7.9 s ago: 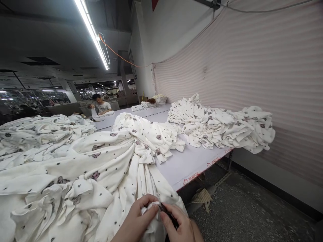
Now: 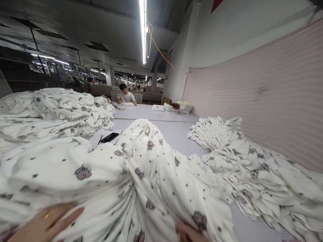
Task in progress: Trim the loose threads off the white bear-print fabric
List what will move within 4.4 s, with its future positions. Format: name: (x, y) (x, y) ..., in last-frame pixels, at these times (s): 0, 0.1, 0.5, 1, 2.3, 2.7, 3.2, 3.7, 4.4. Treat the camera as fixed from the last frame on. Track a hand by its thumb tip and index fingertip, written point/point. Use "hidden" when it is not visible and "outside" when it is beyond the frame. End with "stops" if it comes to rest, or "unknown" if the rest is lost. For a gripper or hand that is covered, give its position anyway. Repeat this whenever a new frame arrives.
white bear-print fabric: hidden (142, 189) (147, 192) (146, 211) (151, 221) (149, 220) (148, 218) (149, 215) (148, 209)

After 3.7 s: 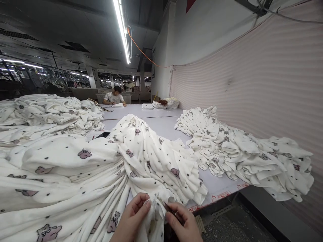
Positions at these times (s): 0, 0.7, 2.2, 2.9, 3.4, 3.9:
black thread snips: (173, 212) (167, 215) (179, 220) (172, 219) (169, 211) (166, 216)
left hand: (150, 202)/(150, 203) (156, 213)/(155, 212) (151, 214)/(156, 212) (154, 213)/(155, 211) (158, 210)/(157, 211) (157, 205)/(158, 210)
right hand: (167, 212)/(164, 209) (161, 215)/(159, 209) (174, 221)/(171, 211) (165, 219)/(164, 207) (162, 208)/(159, 212) (162, 218)/(158, 210)

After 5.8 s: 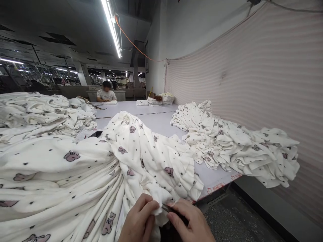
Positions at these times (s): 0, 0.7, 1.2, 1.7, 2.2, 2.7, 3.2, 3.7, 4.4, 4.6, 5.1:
black thread snips: (175, 213) (171, 209) (174, 208) (165, 207) (169, 205) (170, 202) (196, 180) (177, 203) (171, 209) (169, 209) (167, 208)
white bear-print fabric: (133, 170) (132, 169) (132, 169) (132, 168) (132, 168) (133, 166) (138, 165) (136, 167) (132, 170) stops
left hand: (149, 210)/(160, 208) (148, 211)/(156, 208) (148, 209)/(156, 205) (154, 197)/(153, 201) (155, 197)/(153, 200) (154, 199)/(147, 204) (149, 200)/(150, 183) (151, 186)/(153, 189) (147, 195)/(150, 190) (143, 198)/(138, 206) (142, 207)/(138, 218)
right hand: (170, 212)/(165, 210) (166, 212)/(162, 212) (166, 208)/(163, 206) (159, 205)/(157, 200) (161, 204)/(160, 196) (169, 198)/(167, 190) (187, 177)/(182, 176) (169, 199)/(168, 190) (155, 207)/(161, 190) (162, 204)/(158, 201) unknown

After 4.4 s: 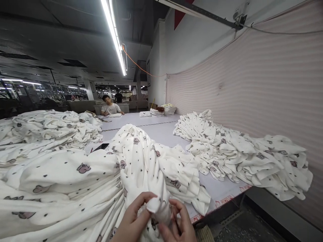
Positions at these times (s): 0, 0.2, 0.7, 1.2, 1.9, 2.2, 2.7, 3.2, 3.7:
black thread snips: (177, 220) (175, 220) (173, 220) (171, 219) (167, 204) (168, 210) (190, 193) (196, 175) (186, 183)
white bear-print fabric: (139, 180) (140, 181) (138, 181) (138, 180) (139, 177) (140, 177) (140, 173) (150, 170) (153, 168)
left hand: (153, 204)/(155, 200) (150, 208)/(145, 216) (149, 217)/(146, 228) (155, 213)/(152, 218) (159, 203)/(160, 206) (157, 200)/(158, 208) unknown
right hand: (161, 219)/(166, 200) (168, 215)/(164, 211) unknown

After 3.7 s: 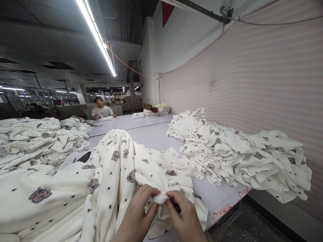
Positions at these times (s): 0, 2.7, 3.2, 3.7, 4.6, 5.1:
black thread snips: (175, 205) (175, 228) (174, 226) (169, 219) (161, 208) (168, 213)
white bear-print fabric: (132, 187) (126, 190) (126, 189) (127, 189) (127, 185) (128, 184)
left hand: (152, 203)/(158, 200) (141, 218)/(145, 230) (142, 218)/(144, 231) (143, 211)/(140, 222) (154, 207)/(154, 205) (154, 202)/(155, 206)
right hand: (169, 201)/(165, 199) (168, 227)/(161, 224) (167, 222)/(162, 220) unknown

